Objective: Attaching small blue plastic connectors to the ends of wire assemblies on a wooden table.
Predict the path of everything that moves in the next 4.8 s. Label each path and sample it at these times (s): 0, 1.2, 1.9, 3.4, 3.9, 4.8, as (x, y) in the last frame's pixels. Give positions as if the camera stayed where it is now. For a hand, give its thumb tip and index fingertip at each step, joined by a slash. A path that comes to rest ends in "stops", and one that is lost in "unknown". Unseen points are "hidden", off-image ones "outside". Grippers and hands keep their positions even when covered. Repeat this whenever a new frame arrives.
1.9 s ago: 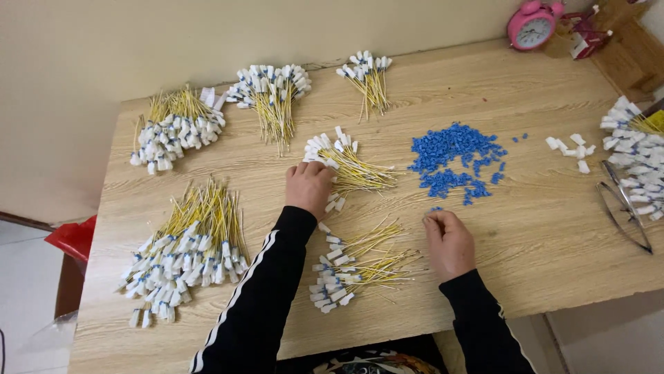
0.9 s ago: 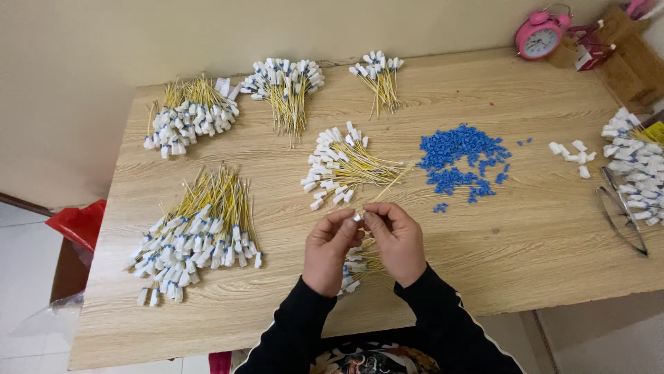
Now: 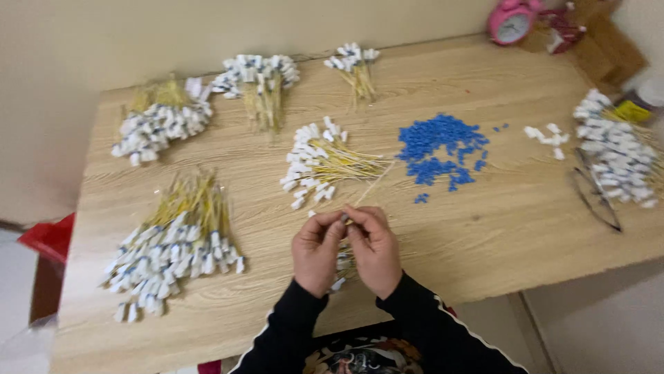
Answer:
yellow wire with white plug: hidden hidden hidden (364, 189) (358, 218) hidden
small blue connector: hidden hidden (380, 201) (342, 210) (336, 220) hidden
left hand: (340, 221)/(341, 213) (311, 156)/(312, 144) (323, 159)/(325, 150) (337, 212)/(346, 203) (332, 218)/(335, 213) (311, 148)/(314, 133)
right hand: (351, 225)/(345, 206) (407, 208)/(408, 201) (389, 205)/(382, 200) (349, 220)/(342, 202) (422, 199)/(429, 198) (428, 197)/(430, 196)

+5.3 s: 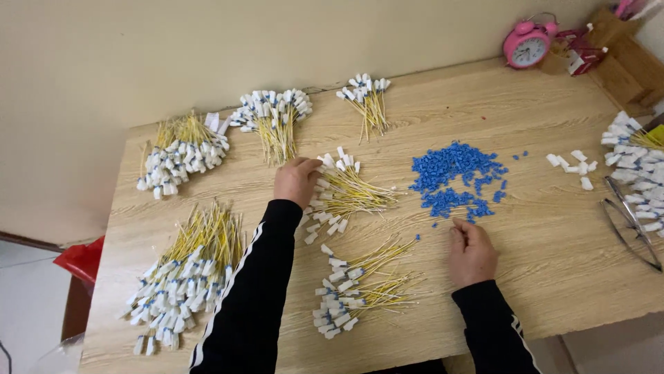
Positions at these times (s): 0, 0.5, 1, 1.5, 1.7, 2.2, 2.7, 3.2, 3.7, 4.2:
yellow wire with white plug: hidden hidden (342, 201) (367, 228) (367, 229) (380, 237) (370, 255) hidden hidden hidden
small blue connector: hidden hidden (388, 233) (375, 241) (370, 245) (355, 254) (345, 260) hidden hidden hidden
small blue connector: (417, 238) (417, 238) (417, 238) (417, 238) (417, 238) (417, 238) (417, 237) (417, 235) (417, 234) (389, 239)
left hand: (319, 173)/(321, 163) (314, 190)/(314, 184) (310, 207)/(312, 201) (339, 260)/(347, 250) (343, 263)/(349, 252) (348, 262)/(353, 252) (342, 256)/(342, 251) (307, 217)/(307, 207) (315, 205)/(314, 193) (315, 204)/(315, 195)
right hand: (454, 229)/(457, 221) (426, 238)/(426, 229) (390, 238)/(388, 231) (351, 254)/(349, 248) (355, 255)/(352, 245) (361, 265)/(356, 249) (412, 241)/(420, 232) (414, 236)/(422, 236) (416, 237)/(421, 231) (389, 245)/(391, 235)

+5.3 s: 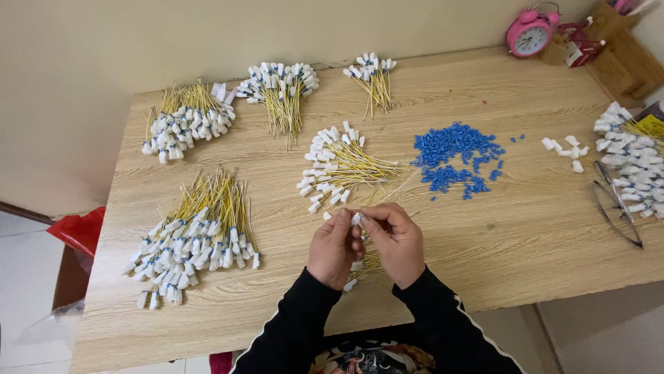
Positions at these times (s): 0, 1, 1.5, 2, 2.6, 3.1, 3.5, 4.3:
yellow wire with white plug: (385, 197) (387, 215) hidden hidden hidden hidden hidden hidden
yellow wire with white plug: hidden hidden hidden hidden hidden (339, 180) (363, 190) (373, 194)
small blue connector: (433, 198) (433, 198) hidden hidden hidden hidden hidden (359, 212)
left hand: (345, 210)/(358, 213) (359, 217)/(366, 210) (339, 215)/(339, 206) (329, 171)/(328, 161) (323, 179)/(319, 172) (313, 186)/(320, 190) (345, 216)/(352, 210) (352, 214)/(359, 208)
right hand: (362, 217)/(362, 210) (372, 226)/(367, 207) (429, 204)/(428, 197) (431, 204)/(433, 199) (426, 202)/(431, 199) (378, 200)/(374, 194) (357, 205)/(356, 203) (366, 219)/(361, 207)

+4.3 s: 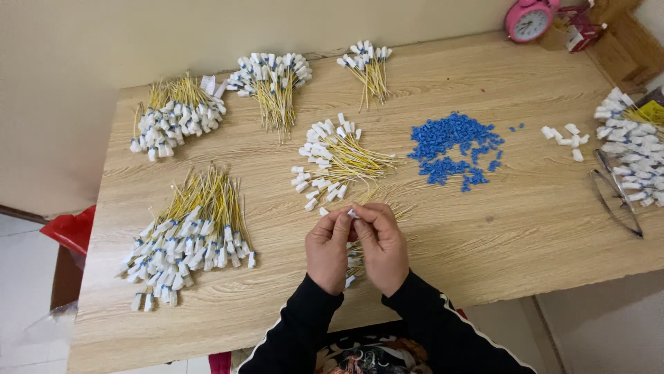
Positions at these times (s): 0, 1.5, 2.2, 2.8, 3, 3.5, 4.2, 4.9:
yellow wire with white plug: hidden hidden hidden (359, 183) (363, 187) (383, 191) (385, 195) hidden
left hand: (346, 213)/(354, 207) (314, 166)/(314, 155) (325, 166)/(325, 159) (342, 200)/(342, 187) (346, 210)/(345, 196) (359, 221)/(352, 208) (359, 217)/(348, 207) (320, 199)/(322, 193)
right hand: (360, 220)/(355, 206) (460, 189)/(468, 190) (445, 205)/(449, 204) (376, 205)/(376, 196) (363, 211)/(363, 199) (365, 211)/(365, 204) (370, 221)/(363, 205) (463, 198)/(470, 194)

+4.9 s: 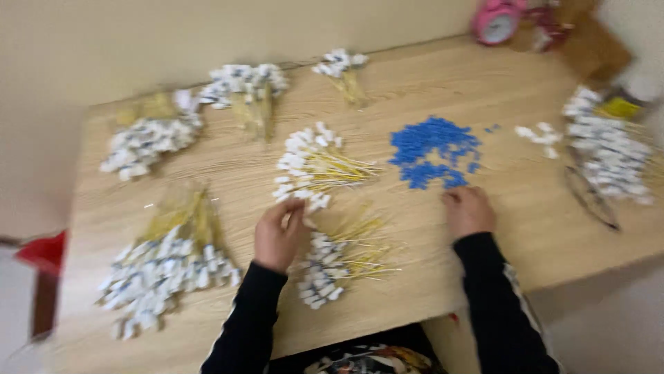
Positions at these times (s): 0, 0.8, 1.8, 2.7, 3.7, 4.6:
left hand: (301, 209)/(303, 203) (287, 183)/(286, 174) (322, 233)/(316, 219) (334, 232)/(325, 220) (308, 228)/(308, 219) (297, 191)/(297, 182)
right hand: (444, 198)/(450, 193) (427, 198)/(432, 194) (331, 221)/(330, 219) (345, 226)/(336, 222) (423, 186)/(428, 186) (421, 197)/(426, 191)

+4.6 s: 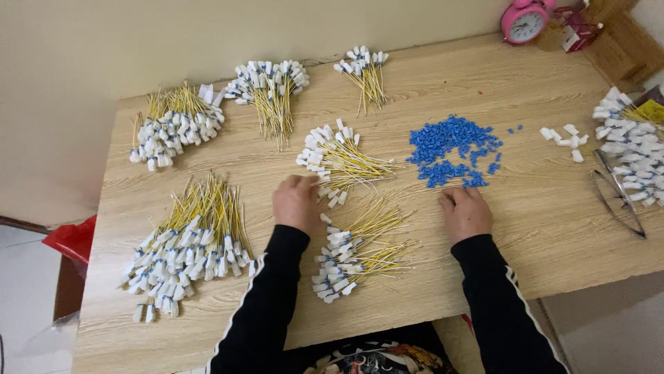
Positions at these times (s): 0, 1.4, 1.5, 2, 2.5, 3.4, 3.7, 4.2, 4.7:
yellow wire with white plug: hidden (349, 207) (356, 208) (361, 207) (365, 210) (367, 225) (366, 223) hidden hidden
left hand: (315, 188)/(316, 179) (326, 224)/(327, 211) (337, 228)/(335, 212) (346, 238)/(344, 221) (349, 234)/(348, 220) (344, 243)/(348, 234) (339, 240)/(343, 231) (298, 210)/(299, 199) (326, 186)/(322, 176)
right hand: (440, 199)/(446, 193) (357, 224)/(355, 214) (353, 223)/(352, 214) (353, 223)/(351, 215) (357, 230)/(351, 218) (442, 189)/(435, 183) (445, 196)/(438, 189) (429, 199)/(433, 199) (418, 215)/(421, 205)

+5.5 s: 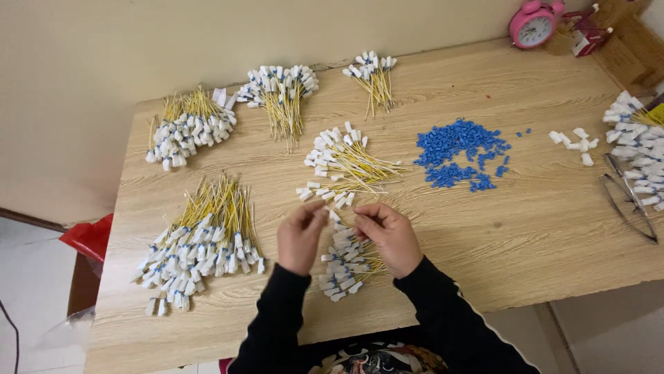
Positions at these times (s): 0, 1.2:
yellow wire with white plug: (350, 199) (382, 218)
left hand: (326, 214)/(326, 203) (357, 232)/(355, 223)
right hand: (357, 218)/(356, 211) (365, 233)/(358, 219)

